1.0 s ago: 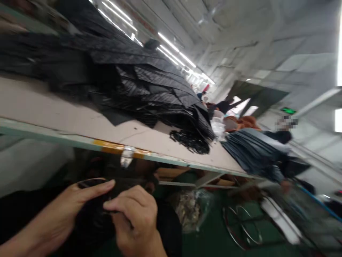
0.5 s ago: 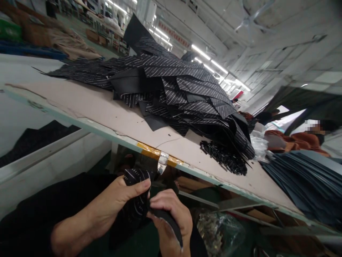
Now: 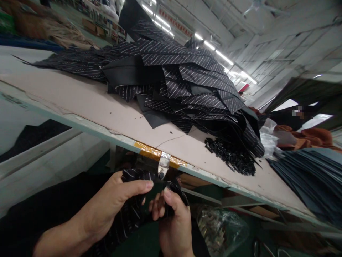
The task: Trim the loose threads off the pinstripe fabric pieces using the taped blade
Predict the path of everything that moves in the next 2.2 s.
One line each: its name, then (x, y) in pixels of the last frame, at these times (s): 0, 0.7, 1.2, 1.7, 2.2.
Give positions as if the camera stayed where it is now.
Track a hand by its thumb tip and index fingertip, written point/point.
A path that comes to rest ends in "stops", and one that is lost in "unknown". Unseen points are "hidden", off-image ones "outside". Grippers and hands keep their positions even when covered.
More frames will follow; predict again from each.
left hand: (159, 183)/(149, 201) (162, 181)/(157, 200) (163, 179)/(158, 197) stops
right hand: (166, 190)/(162, 211) (164, 184)/(160, 204) stops

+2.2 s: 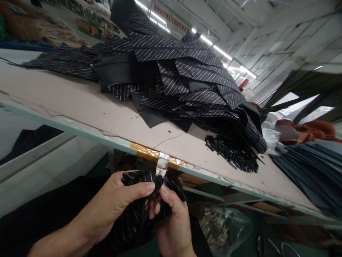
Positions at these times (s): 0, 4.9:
black pinstripe fabric piece: (140, 200) (113, 220)
left hand: (162, 185)/(157, 202) (101, 228)/(116, 214)
right hand: (163, 186)/(160, 210) (153, 188)/(158, 187)

